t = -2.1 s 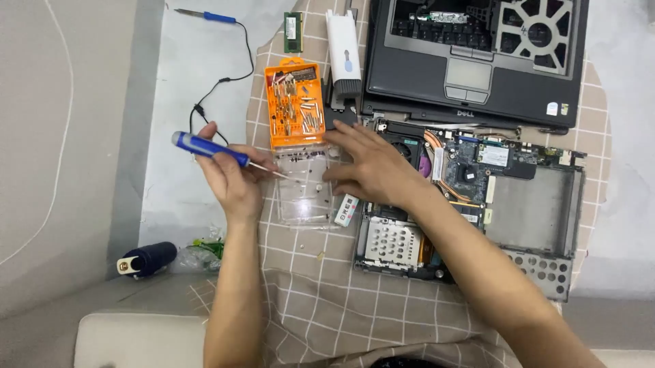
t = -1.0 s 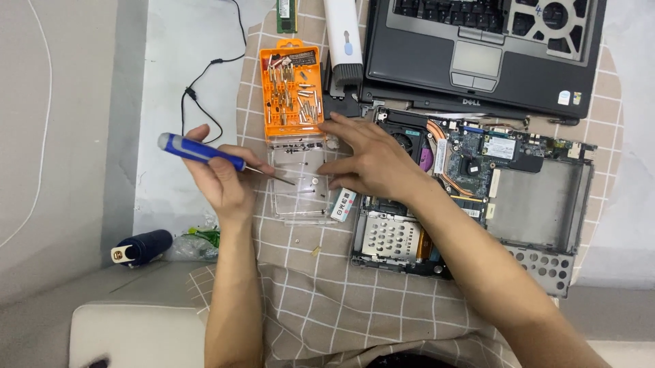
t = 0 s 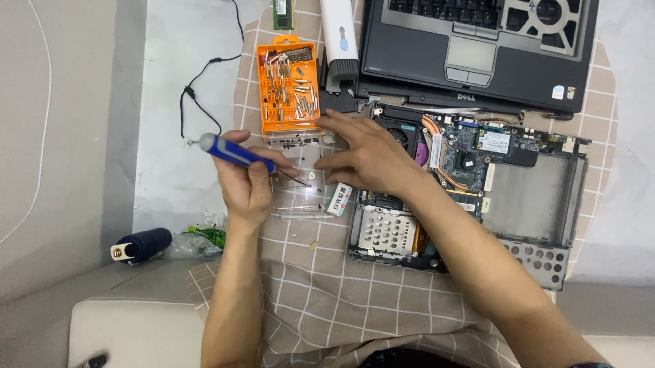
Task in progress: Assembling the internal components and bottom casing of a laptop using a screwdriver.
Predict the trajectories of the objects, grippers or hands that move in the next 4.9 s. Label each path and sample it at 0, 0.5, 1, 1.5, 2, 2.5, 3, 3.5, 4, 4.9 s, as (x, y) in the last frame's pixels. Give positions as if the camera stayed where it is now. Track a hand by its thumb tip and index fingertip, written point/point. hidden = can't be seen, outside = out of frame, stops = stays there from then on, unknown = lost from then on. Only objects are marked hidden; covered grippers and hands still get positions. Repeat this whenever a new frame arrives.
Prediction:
blue and grey screwdriver: (249, 159) (256, 144) (244, 231) outside outside (371, 243) (412, 212) (411, 208) (399, 218) (365, 192)
tiny dark screw: (310, 186) (316, 185) (391, 247) (491, 345) (511, 335) (492, 201) (508, 132) (497, 123) (486, 126) (464, 133)
left hand: (257, 164)/(247, 138) (261, 150)/(256, 112) (208, 248)/(197, 177) outside/(231, 331) outside (345, 251)/(342, 223) (424, 216)/(395, 198) (434, 213)/(398, 196) (423, 226)/(396, 202) (384, 203)/(352, 180)
right hand: (330, 183)/(318, 168) (331, 183)/(320, 166) (415, 296)/(436, 276) outside outside (519, 227)/(595, 191) (519, 146)/(533, 125) (503, 137)/(506, 122) (500, 157)/(508, 119) unknown

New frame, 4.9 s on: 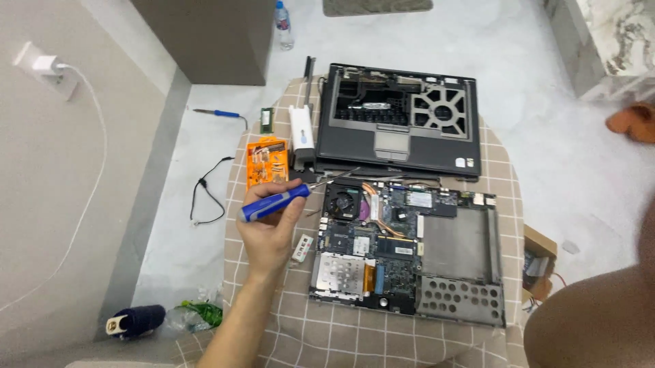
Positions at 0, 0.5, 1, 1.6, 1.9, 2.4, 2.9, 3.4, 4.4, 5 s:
blue and grey screwdriver: (291, 196) (289, 195) (276, 194) (266, 226) (280, 252) (292, 276) (306, 284) (312, 283) (316, 286) (287, 297)
tiny dark screw: (358, 170) (354, 170) (349, 170) (332, 236) (323, 270) hidden hidden hidden hidden (340, 282)
left hand: (303, 203)/(282, 189) (302, 205)/(283, 188) (288, 201)/(261, 183) (270, 230)/(228, 193) (287, 261)/(261, 224) (296, 285)/(282, 255) (311, 291)/(303, 268) (314, 288)/(310, 264) (317, 295)/(319, 271) (283, 319)/(256, 295)

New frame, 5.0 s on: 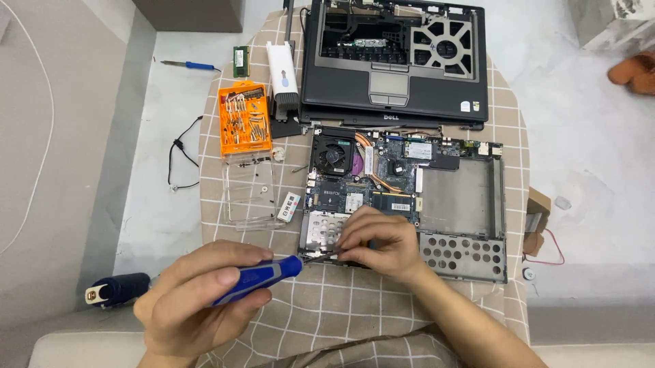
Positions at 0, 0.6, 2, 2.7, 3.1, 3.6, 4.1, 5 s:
blue and grey screwdriver: (272, 272) (278, 268) (308, 265) stops
left hand: (268, 297)/(232, 271) (278, 288)/(247, 265) (312, 271)/(302, 252) (312, 269)/(306, 249) (315, 269)/(306, 248) (315, 269)/(312, 246) (312, 272)/(313, 248) (317, 273)/(328, 251)
right hand: (340, 261)/(347, 251) (340, 256)/(344, 249) (331, 257)/(326, 243) (330, 257)/(328, 249) (329, 258)/(327, 249) (324, 262)/(320, 253) (323, 264)/(319, 253) (322, 268)/(315, 252)

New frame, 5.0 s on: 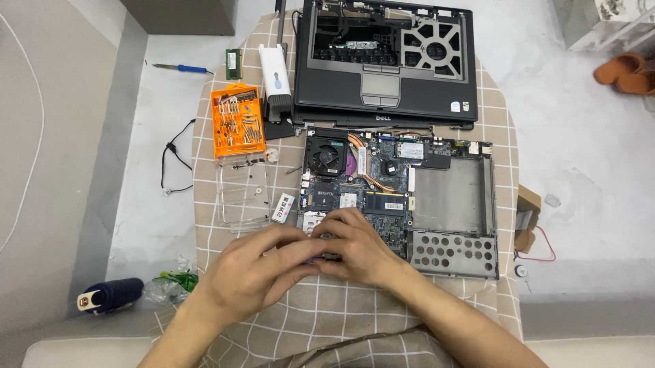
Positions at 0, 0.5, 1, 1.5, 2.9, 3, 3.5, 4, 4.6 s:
blue and grey screwdriver: (308, 262) (309, 263) (261, 274) (232, 321) (296, 259) (297, 259) (300, 258) (306, 255) (310, 250)
tiny dark screw: hidden hidden (336, 252) (348, 273) hidden hidden hidden hidden hidden
left hand: (313, 268)/(323, 246) (311, 266)/(318, 247) (262, 296)/(198, 276) (232, 293)/(273, 289) (303, 263)/(296, 233) (303, 263)/(297, 232) (306, 264)/(300, 233) (311, 267)/(313, 237) (314, 259)/(319, 227)
right hand: (317, 266)/(311, 250) (316, 266)/(311, 249) (340, 262)/(353, 255) (357, 283)/(396, 260) (334, 253)/(328, 221) (334, 254)/(329, 221) (333, 256)/(327, 223) (333, 255)/(329, 224) (325, 260)/(321, 230)

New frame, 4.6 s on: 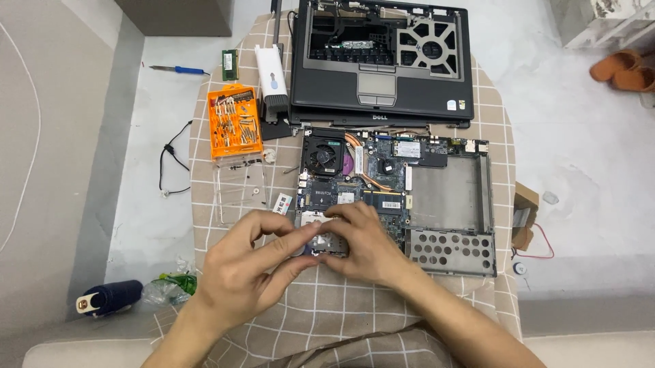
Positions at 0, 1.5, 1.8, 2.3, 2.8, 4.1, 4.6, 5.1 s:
left hand: (311, 258)/(316, 227) (317, 273)/(315, 247) (296, 259)/(314, 238) (320, 277)/(315, 253) (303, 260)/(318, 240) (307, 287)/(315, 265) (308, 291)/(314, 267) (308, 267)/(312, 242)
right hand: (323, 259)/(319, 230) (326, 255)/(323, 233) (326, 257)/(323, 224) (328, 256)/(328, 213) (324, 258)/(320, 224) (307, 301)/(287, 257) (312, 282)/(306, 257) (346, 259)/(348, 221)

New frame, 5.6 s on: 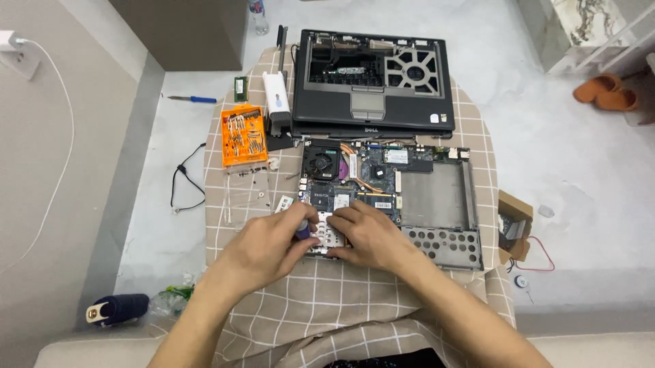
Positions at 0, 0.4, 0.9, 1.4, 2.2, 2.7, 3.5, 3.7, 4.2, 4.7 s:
blue and grey screwdriver: (303, 231) (298, 230) (233, 205) (183, 187) (178, 187) (181, 186) (224, 180) (214, 182) (228, 210) (236, 222)
tiny dark screw: hidden hidden hidden hidden hidden hidden (316, 159) (320, 158) (333, 187) (348, 202)
left hand: (307, 245)/(313, 219) (304, 243)/(311, 217) (244, 209)/(219, 183) (165, 193)/(148, 193) (160, 194)/(145, 194) (179, 192)/(161, 191) (227, 182)/(218, 180) (208, 191)/(187, 182) (190, 218)/(167, 201) (197, 230)/(173, 212)
right hand: (333, 254)/(331, 219) (335, 248)/(325, 207) (331, 252)/(325, 204) (287, 173)/(290, 168) (257, 169)/(258, 163) (260, 163)/(264, 161) (320, 166)/(318, 157) (324, 170)/(321, 154) (329, 200)/(335, 177) (344, 217)/(358, 193)

